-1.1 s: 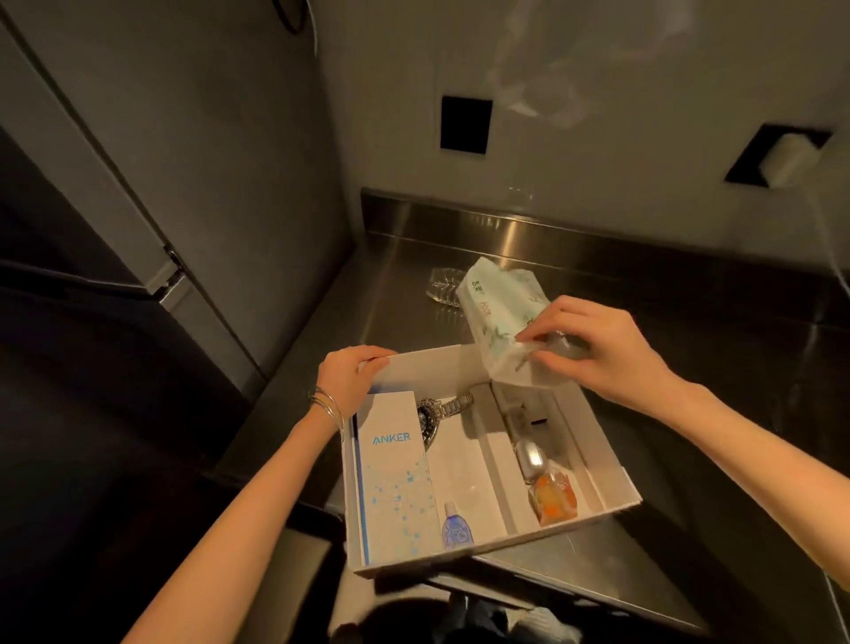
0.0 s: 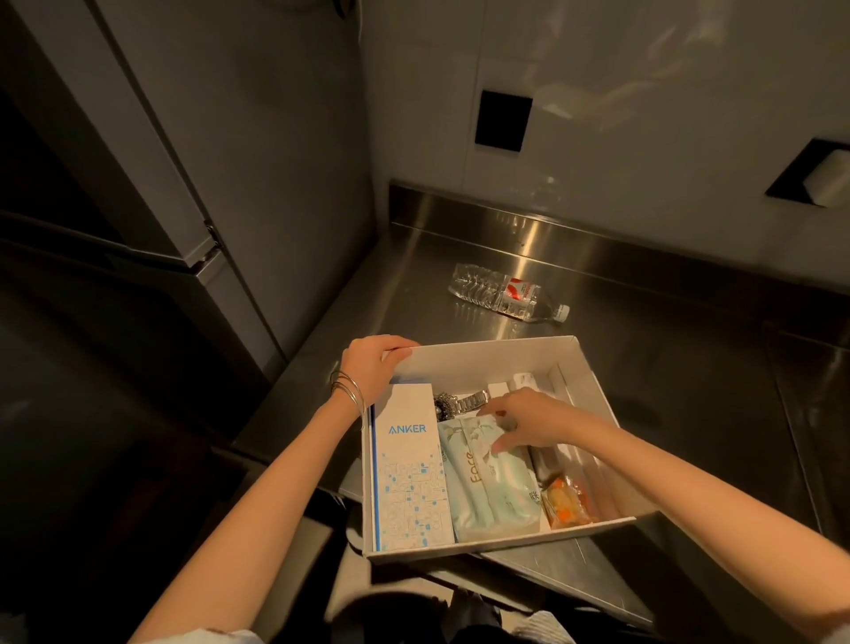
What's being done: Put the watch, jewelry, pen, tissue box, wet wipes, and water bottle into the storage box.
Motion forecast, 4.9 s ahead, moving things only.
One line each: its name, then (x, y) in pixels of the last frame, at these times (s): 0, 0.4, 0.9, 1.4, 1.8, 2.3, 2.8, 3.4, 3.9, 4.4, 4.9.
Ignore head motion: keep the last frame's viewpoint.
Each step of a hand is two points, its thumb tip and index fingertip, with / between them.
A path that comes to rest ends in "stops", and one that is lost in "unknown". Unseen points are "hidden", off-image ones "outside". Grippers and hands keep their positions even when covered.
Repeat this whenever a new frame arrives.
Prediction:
clear water bottle with red label: (507, 293) (507, 293) (501, 281) (512, 289) (535, 297) (545, 433) (510, 449) (524, 453) (528, 447) (522, 423) (522, 423)
white cardboard storage box: (494, 449) (498, 442) (500, 448) (499, 447) (494, 446) (498, 450) (500, 449) (496, 451) (487, 451) (501, 460) (510, 472)
left hand: (405, 343)/(412, 343) (407, 342)/(414, 343) (400, 343)/(414, 344) (401, 343)/(413, 344) (402, 343)/(415, 344) (406, 342)/(416, 345) (405, 341)/(414, 343) (406, 342)/(412, 341) (400, 343)/(413, 343) (506, 533)/(503, 506) (500, 537)/(484, 527)
right hand: (489, 448)/(477, 413) (525, 302)/(516, 299) (510, 316)/(513, 289) (518, 312)/(520, 284) (565, 312)/(537, 271) (550, 404)/(507, 400) (514, 410)/(474, 418) (542, 425)/(497, 408) (526, 448)/(492, 419) (547, 540)/(510, 479) (544, 542)/(543, 514)

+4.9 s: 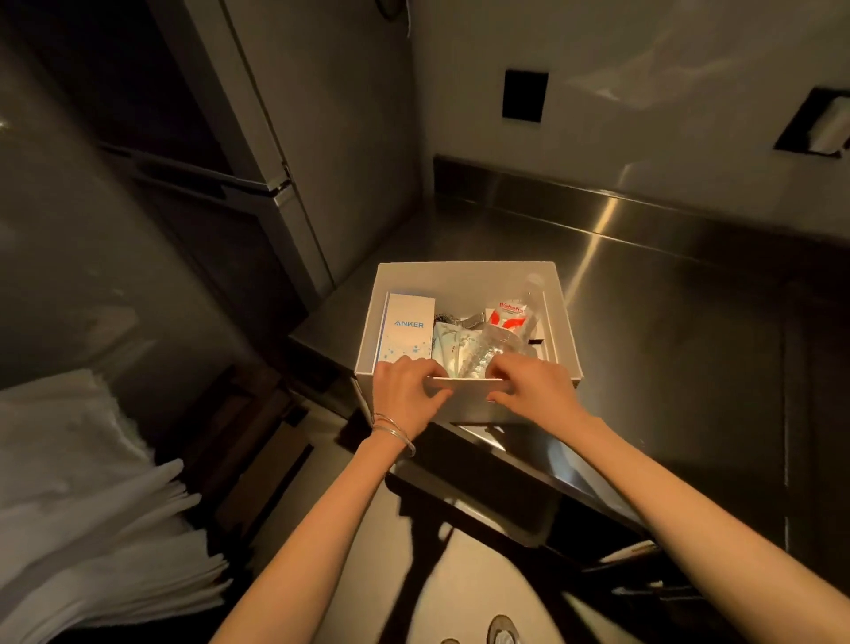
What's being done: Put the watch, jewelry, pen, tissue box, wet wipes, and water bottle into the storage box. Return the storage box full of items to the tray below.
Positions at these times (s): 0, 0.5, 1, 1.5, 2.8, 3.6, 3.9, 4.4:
white cardboard storage box: (467, 339) (463, 363) (447, 454) (335, 611) (465, 496) (497, 477) stops
left hand: (453, 382)/(444, 376) (450, 412)/(441, 401) (433, 513)/(429, 510) outside (459, 508)/(453, 507) (482, 484)/(477, 476) (481, 489)/(478, 480) (485, 499)/(474, 484)
right hand: (487, 392)/(490, 374) (493, 420)/(502, 407) (496, 514)/(507, 504) (386, 634)/(398, 612) (481, 513)/(486, 514) (503, 496)/(510, 489) (503, 498)/(504, 491) (497, 507)/(501, 489)

